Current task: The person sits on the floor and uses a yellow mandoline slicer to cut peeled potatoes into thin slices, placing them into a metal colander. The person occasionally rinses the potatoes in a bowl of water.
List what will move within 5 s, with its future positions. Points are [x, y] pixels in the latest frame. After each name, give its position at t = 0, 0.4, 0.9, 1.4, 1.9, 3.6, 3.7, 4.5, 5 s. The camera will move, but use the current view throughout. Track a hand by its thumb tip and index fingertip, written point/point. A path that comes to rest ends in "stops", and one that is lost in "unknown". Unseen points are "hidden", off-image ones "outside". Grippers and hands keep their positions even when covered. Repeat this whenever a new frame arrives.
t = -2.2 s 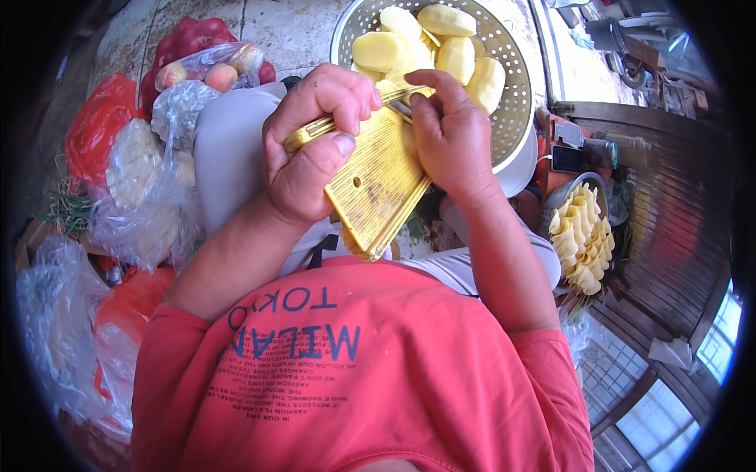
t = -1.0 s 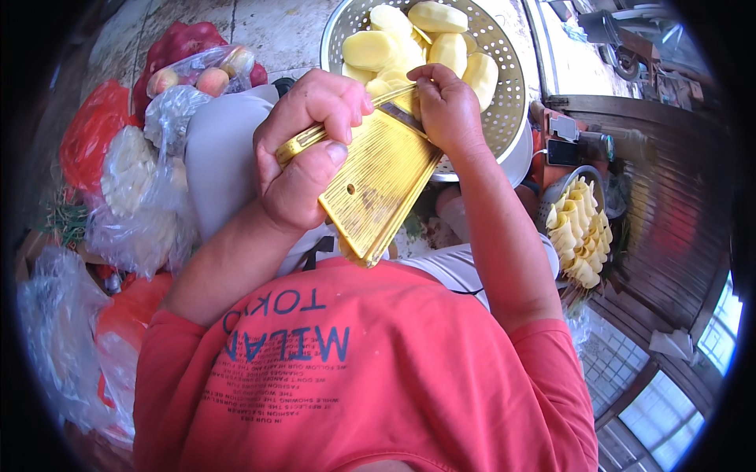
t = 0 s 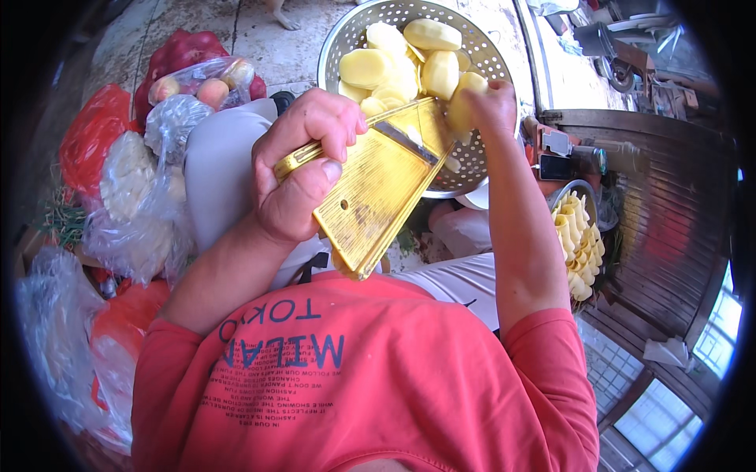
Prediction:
yellow mandoline slicer: [376, 183] [373, 186] [374, 183] [370, 187] [375, 184] [369, 198] stops
large peeled potato: [467, 100] [463, 101] [461, 110] [440, 114] [473, 113] [444, 161] [452, 148] [442, 157] [454, 133]
left hand: [329, 170]/[331, 160] [332, 171]/[333, 159] [328, 164]/[332, 150] [327, 166]/[334, 152] [326, 160]/[335, 146] [330, 180]/[333, 171] [332, 179]/[335, 169] [327, 181]/[328, 169] [327, 177]/[331, 164]
right hand: [457, 94]/[487, 77] [449, 98]/[487, 78] [478, 115]/[465, 81] [431, 129]/[441, 83] [484, 105]/[471, 81] [421, 178]/[450, 119] [429, 167]/[456, 115] [424, 174]/[449, 117] [437, 155]/[455, 110]

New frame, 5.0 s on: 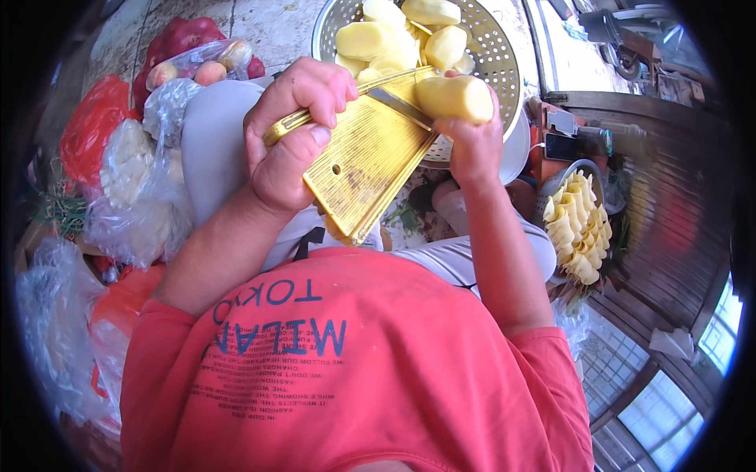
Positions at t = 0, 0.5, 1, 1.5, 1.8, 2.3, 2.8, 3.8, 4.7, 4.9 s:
large peeled potato: [455, 98] [457, 95] [448, 104] [453, 95] [455, 92] [437, 118] [443, 102] [451, 98] [449, 100] [435, 113]
right hand: [439, 125]/[457, 81] [440, 114]/[459, 78] [429, 128]/[452, 82] [439, 107]/[458, 79] [443, 97]/[467, 77] [433, 136]/[450, 91] [438, 116]/[453, 82] [447, 114]/[456, 84] [443, 116]/[453, 89] [432, 135]/[441, 97]

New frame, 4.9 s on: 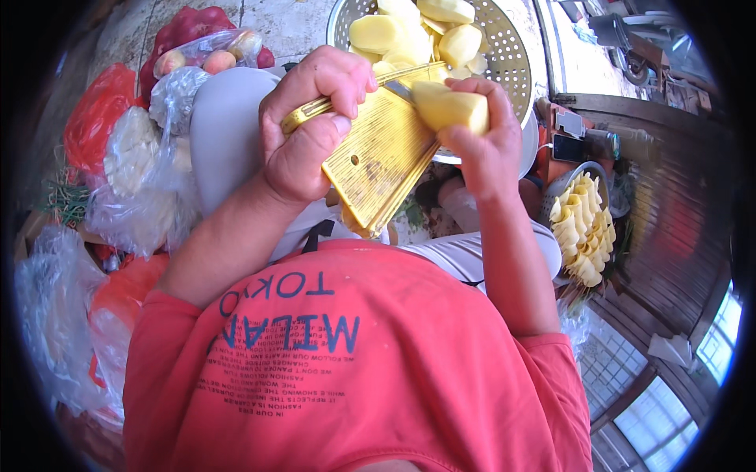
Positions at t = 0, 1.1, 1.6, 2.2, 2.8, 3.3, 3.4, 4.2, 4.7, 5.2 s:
yellow mandoline slicer: [378, 144] [376, 146] [374, 145] [376, 150] [380, 150] [380, 148] [378, 146] [391, 143] [397, 147] [397, 140]
large peeled potato: [450, 109] [423, 136] [424, 134] [426, 137] [435, 127] [427, 133] [434, 121] [458, 97] [459, 93] [449, 90]
left hand: [338, 125]/[345, 114] [338, 128]/[341, 119] [340, 129]/[344, 120] [343, 131]/[347, 121] [348, 136]/[352, 126] [349, 134]/[353, 124] [349, 135]/[353, 125] [356, 125]/[365, 115] [360, 131]/[365, 121] [332, 111]/[345, 95]
right hand: [447, 130]/[457, 93] [427, 160]/[436, 108] [425, 161]/[435, 108] [420, 167]/[433, 114] [434, 155]/[439, 110] [415, 144]/[434, 108] [424, 132]/[439, 102] [450, 96]/[456, 85] [450, 88]/[456, 82] [431, 92]/[444, 77]

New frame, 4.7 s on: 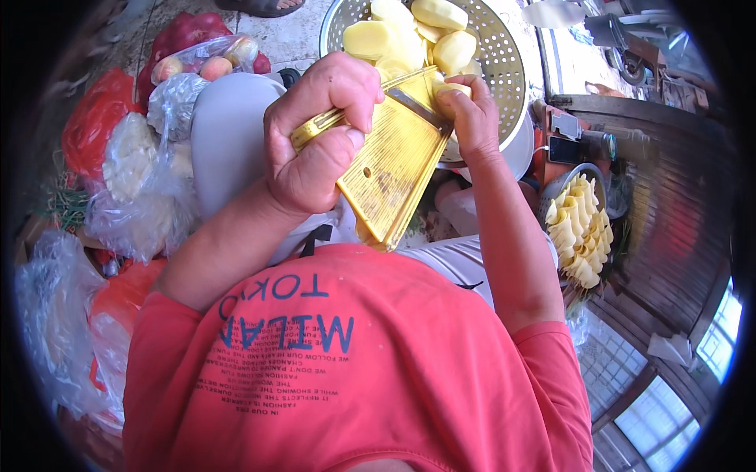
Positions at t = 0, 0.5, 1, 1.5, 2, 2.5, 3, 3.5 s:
yellow mandoline slicer: [386, 153] [387, 146] [386, 143] [443, 119] [426, 90] [432, 83] [427, 90] [429, 96]
large peeled potato: [451, 96] [441, 93] [429, 91] [480, 88] [462, 82] stops
left hand: [350, 138]/[354, 128] [322, 120]/[334, 103] [306, 126]/[307, 104] [393, 81]/[403, 70] [388, 53]/[396, 47] [400, 60]/[405, 55] [398, 66]/[400, 61] [402, 73]/[402, 66]
right hand: [442, 91]/[448, 84] [423, 95]/[436, 80] [414, 95]/[426, 77] [477, 82]/[476, 69] [451, 80]/[458, 67] [456, 73]/[460, 71] [459, 74]/[461, 69] [455, 80]/[460, 74]

